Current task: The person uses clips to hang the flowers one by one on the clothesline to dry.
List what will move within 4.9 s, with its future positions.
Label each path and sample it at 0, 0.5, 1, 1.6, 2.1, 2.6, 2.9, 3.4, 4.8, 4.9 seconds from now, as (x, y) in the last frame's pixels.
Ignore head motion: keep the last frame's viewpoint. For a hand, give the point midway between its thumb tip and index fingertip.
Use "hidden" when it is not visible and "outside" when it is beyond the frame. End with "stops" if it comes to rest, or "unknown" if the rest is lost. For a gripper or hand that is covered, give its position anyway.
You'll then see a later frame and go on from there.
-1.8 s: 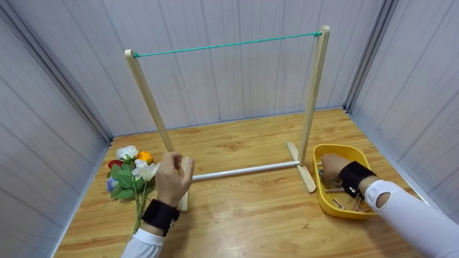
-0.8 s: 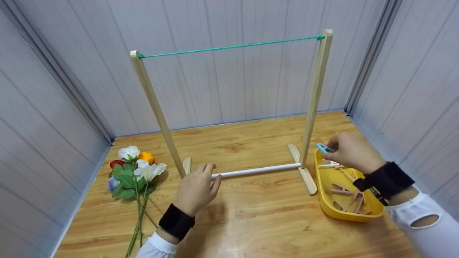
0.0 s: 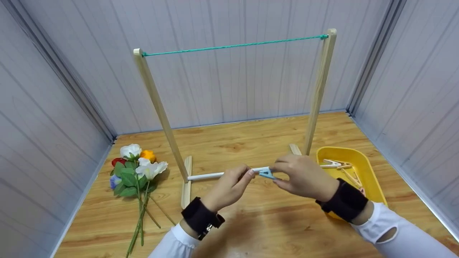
left hand: (252, 174) (254, 176) (252, 177) (251, 175) (226, 173) (189, 174) (173, 176) (149, 185) (148, 191) (151, 190)
right hand: (269, 175) (259, 177) (263, 177) (262, 178) (272, 174) (278, 175) (279, 175) (279, 177) stops

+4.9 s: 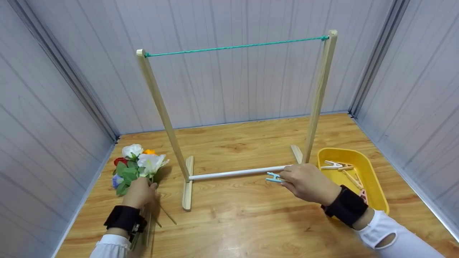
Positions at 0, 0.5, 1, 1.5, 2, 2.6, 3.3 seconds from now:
light blue clip: (274, 178) (274, 178) (274, 178) (274, 178) (274, 177) (270, 165) (245, 133)
white lily with stem: (151, 164) (158, 168) (161, 169) (160, 169) (167, 169) (173, 186) (187, 180)
left hand: (152, 189) (164, 192) (166, 193) (167, 195) (176, 180) (174, 162) (182, 142)
right hand: (279, 180) (279, 181) (279, 181) (280, 181) (279, 180) (276, 168) (249, 137)

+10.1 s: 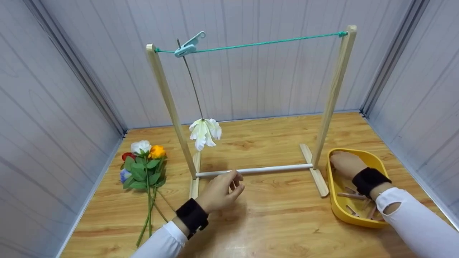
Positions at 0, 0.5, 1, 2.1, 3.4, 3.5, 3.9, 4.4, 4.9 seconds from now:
white clip: hidden (341, 156) (319, 157) (268, 170) (262, 177) (263, 177) (268, 175) (269, 180) (270, 185)
left hand: (241, 182) (240, 180) (244, 172) (265, 171) (254, 176) (248, 176) (213, 178) (167, 187) (152, 195)
right hand: (333, 166) (335, 157) (319, 156) (275, 168) (266, 177) (267, 177) (271, 177) (272, 181) (274, 186)

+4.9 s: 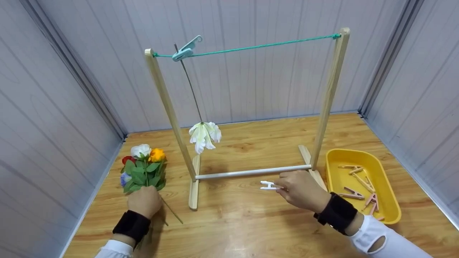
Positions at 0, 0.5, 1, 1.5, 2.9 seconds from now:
left hand: (152, 198) (150, 201) (159, 192) (175, 195) (177, 179)

